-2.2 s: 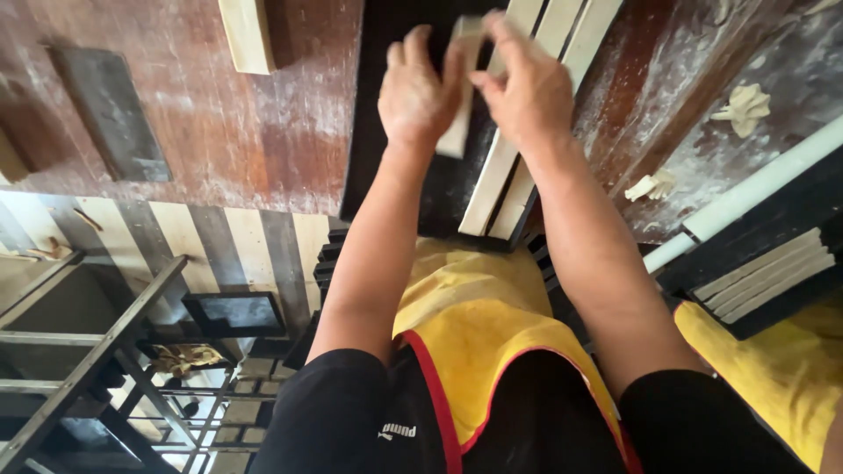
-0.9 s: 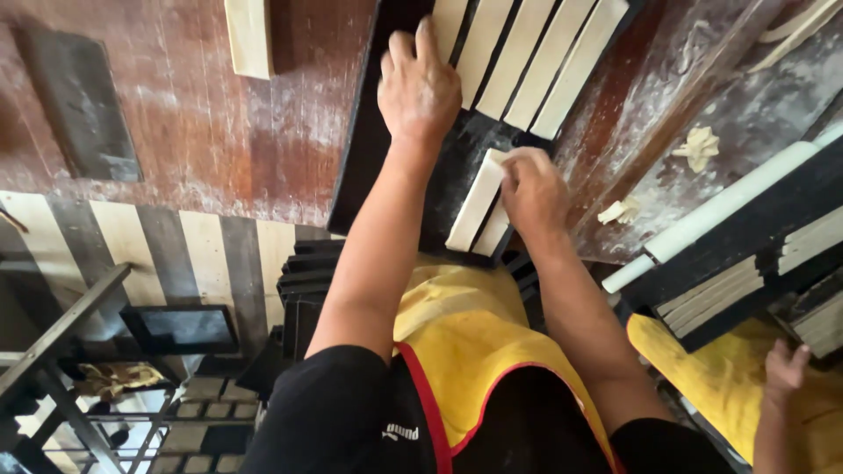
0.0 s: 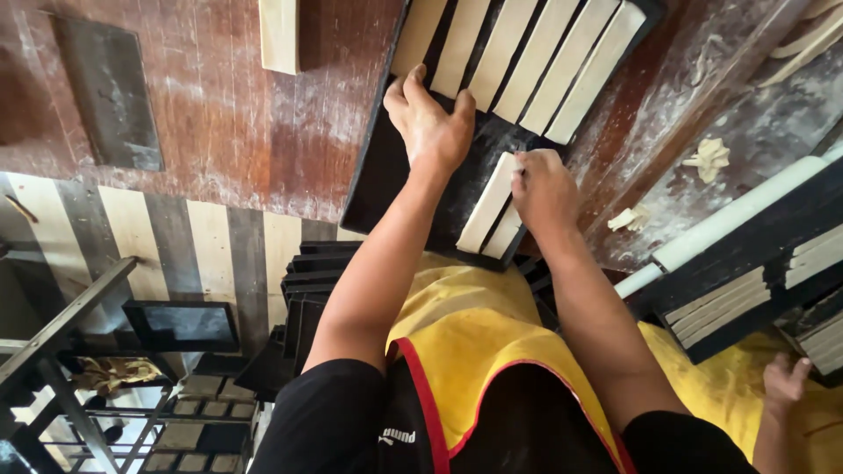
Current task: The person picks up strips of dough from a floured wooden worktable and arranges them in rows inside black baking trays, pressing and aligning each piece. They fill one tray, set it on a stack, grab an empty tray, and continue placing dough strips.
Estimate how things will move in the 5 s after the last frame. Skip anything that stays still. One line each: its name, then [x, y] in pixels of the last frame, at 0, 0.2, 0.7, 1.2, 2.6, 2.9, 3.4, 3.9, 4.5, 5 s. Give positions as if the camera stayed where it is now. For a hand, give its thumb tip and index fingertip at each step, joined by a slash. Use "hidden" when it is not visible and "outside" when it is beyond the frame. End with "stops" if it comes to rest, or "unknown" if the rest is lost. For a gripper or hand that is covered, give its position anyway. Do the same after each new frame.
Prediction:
stack of dough strips: [279, 26] [279, 26] hidden hidden outside [282, 60] [273, 108] stops
dough strip: [419, 34] [438, 22] stops
dough strip: [489, 201] [489, 203] [464, 172] [467, 179] stops
dough strip: hidden hidden [491, 201] [483, 225] [461, 199] stops
dough strip: hidden hidden hidden hidden hidden hidden hidden [418, 162] [417, 165] [377, 176]
left hand: [465, 97]/[416, 68] [480, 157]/[466, 118] [466, 217]/[446, 180] [470, 245]/[456, 204] [272, 37]/outside [252, 120]/[222, 76] [254, 151]/[208, 105] [346, 230]/[341, 179] [399, 229]/[384, 191] [359, 235]/[351, 205]
right hand: [516, 176]/[521, 160] [519, 178]/[522, 169] [514, 170]/[517, 153] [494, 222]/[498, 209] [374, 112]/[377, 82] [294, 58]/[295, 15] [253, 76]/[245, 50] [371, 143]/[377, 121] [407, 183]/[411, 168] [347, 198]/[344, 181]

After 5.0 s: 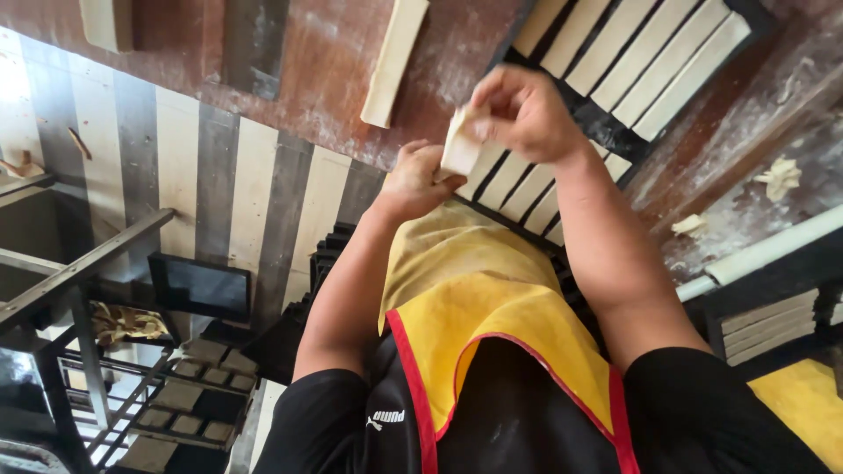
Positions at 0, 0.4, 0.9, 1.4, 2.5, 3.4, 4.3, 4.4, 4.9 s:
black baking tray: [590, 105] [590, 105] [590, 105] [590, 105] [630, 114] outside outside outside hidden
dough strip: [461, 142] [476, 131] [476, 131] [476, 131] [476, 131] [476, 131] [476, 131] [476, 131] hidden
left hand: [457, 180]/[456, 150] [376, 113]/[364, 87] [441, 172]/[445, 151] [452, 145]/[471, 124] [525, 166]/[548, 113] [816, 291]/outside [819, 278]/[826, 240] [786, 256]/[792, 224] [653, 233]/[670, 192]
right hand: [471, 130]/[472, 114] [408, 17]/outside [509, 115]/[526, 84] [499, 119]/[515, 87] [635, 234]/[651, 226] [831, 374]/[813, 367] outside outside [794, 356]/[835, 355]

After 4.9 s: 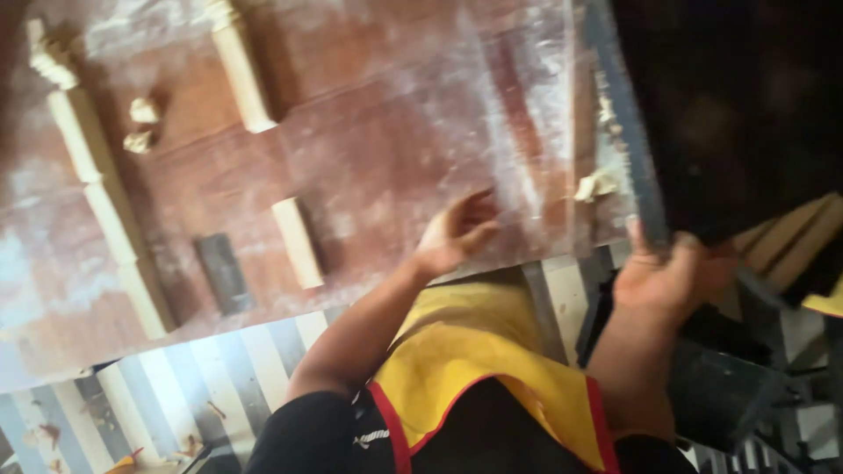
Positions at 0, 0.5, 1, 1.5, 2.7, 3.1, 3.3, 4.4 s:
black baking tray: [738, 112] [427, 151] [412, 156] stops
thick stack of dough strips: [244, 72] [244, 72] [244, 72] [284, 104] [263, 185] [452, 189] [477, 194] [482, 202]
left hand: [490, 226]/[482, 191] [379, 243]/[358, 197] [264, 239]/[263, 234] [250, 246]/[245, 244] [290, 214]/[232, 177] [466, 220]/[463, 204] [487, 220]/[478, 212] [448, 149]/[446, 142]
right hand: [682, 235]/[722, 208] [401, 280]/[402, 283] [292, 184]/[308, 172] [292, 116]/[304, 96] [280, 193]/[270, 162] [438, 162]/[431, 147] [468, 171]/[460, 156] [481, 153]/[483, 141]

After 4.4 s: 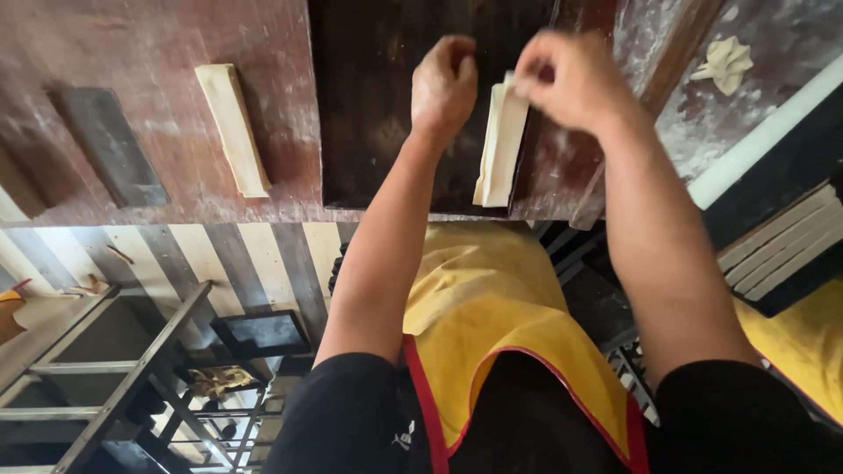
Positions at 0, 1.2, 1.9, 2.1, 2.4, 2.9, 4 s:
thick stack of dough strips: [501, 145] [501, 145] [501, 145] [480, 155] [470, 133] [470, 133] [479, 141]
dough strip: hidden [539, 1] outside stops
dough strip: hidden hidden hidden hidden hidden [399, 60] outside
left hand: [476, 55]/[475, 41] outside outside outside outside outside [391, 44]/[344, 32]
right hand: [522, 82]/[531, 64] [511, 88]/[523, 73] [508, 94]/[508, 79] [464, 104]/[463, 99] [486, 70]/[500, 31] [406, 41]/[408, 26] [503, 111]/[509, 89]

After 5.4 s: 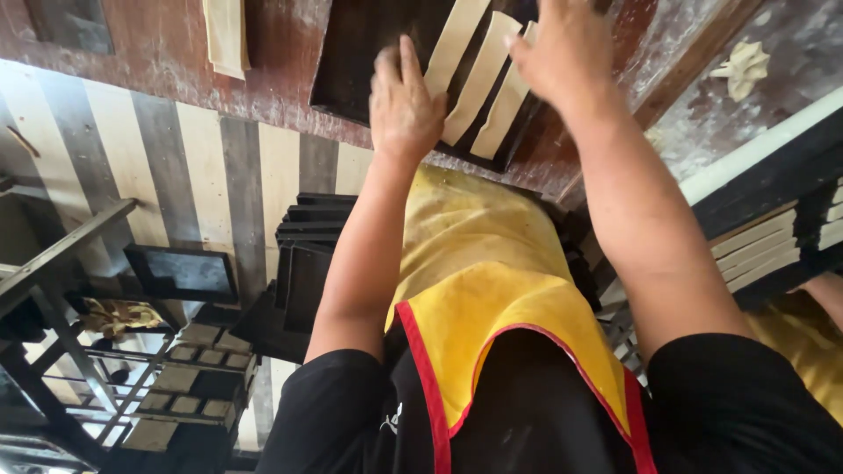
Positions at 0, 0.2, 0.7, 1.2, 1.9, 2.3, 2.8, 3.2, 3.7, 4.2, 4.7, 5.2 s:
stack of dough strips: [225, 29] [225, 29] [225, 29] [225, 29] outside outside outside outside outside stops
dough strip: [481, 79] [486, 58] [485, 61] [478, 74] stops
dough strip: [504, 105] [505, 91] [511, 88] [512, 90] [509, 81] stops
dough strip: hidden hidden hidden hidden hidden hidden hidden outside [405, 30] [395, 0] stops
dough strip: hidden hidden hidden hidden hidden hidden hidden hidden hidden [382, 56] [341, 35] [329, 7]
left hand: [450, 101]/[420, 42] [458, 110]/[444, 63] [464, 117]/[447, 71] [438, 101]/[415, 51] [230, 47]/[164, 7] [202, 50]/[156, 6] outside [155, 0]/outside [404, 87]/[391, 43] [393, 90]/[374, 27] [349, 72]/[337, 9] [351, 107]/[332, 65]
right hand: [510, 34]/[539, 4] [515, 102]/[540, 30] [496, 126]/[531, 49] [505, 127]/[532, 54] outside outside outside outside outside [402, 42]/[409, 33] [370, 22]/[370, 6] [376, 3]/outside

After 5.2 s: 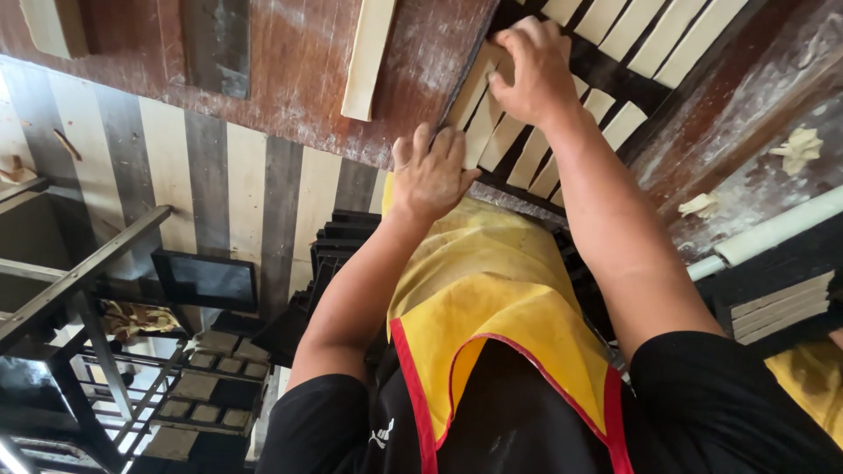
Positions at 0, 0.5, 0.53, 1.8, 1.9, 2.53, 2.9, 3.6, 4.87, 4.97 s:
black baking tray: [586, 66] [586, 66] [586, 66] [586, 66] [586, 66] [586, 66] [586, 66] [586, 66] [803, 178] [806, 183]
dough strip: [506, 138] [521, 100] [521, 102] [517, 115] stops
dough strip: [483, 125] [501, 83] [504, 80] [494, 102] [494, 102] [494, 102] [494, 102] [510, 80] [711, 262] [711, 262]
left hand: [476, 169]/[466, 133] [478, 133]/[480, 116] [479, 132]/[481, 112] [513, 40]/[525, 6] outside outside outside [506, 122]/[546, 83] [708, 252]/[775, 176] [726, 261]/[793, 186]
right hand: [493, 76]/[502, 36] [523, 107]/[555, 37] [523, 104]/[555, 34] [617, 134]/[671, 127] [633, 167]/[671, 168] [582, 218]/[658, 183] [581, 216]/[660, 180] [547, 172]/[559, 153] [697, 308]/[690, 301] [686, 299]/[688, 296]

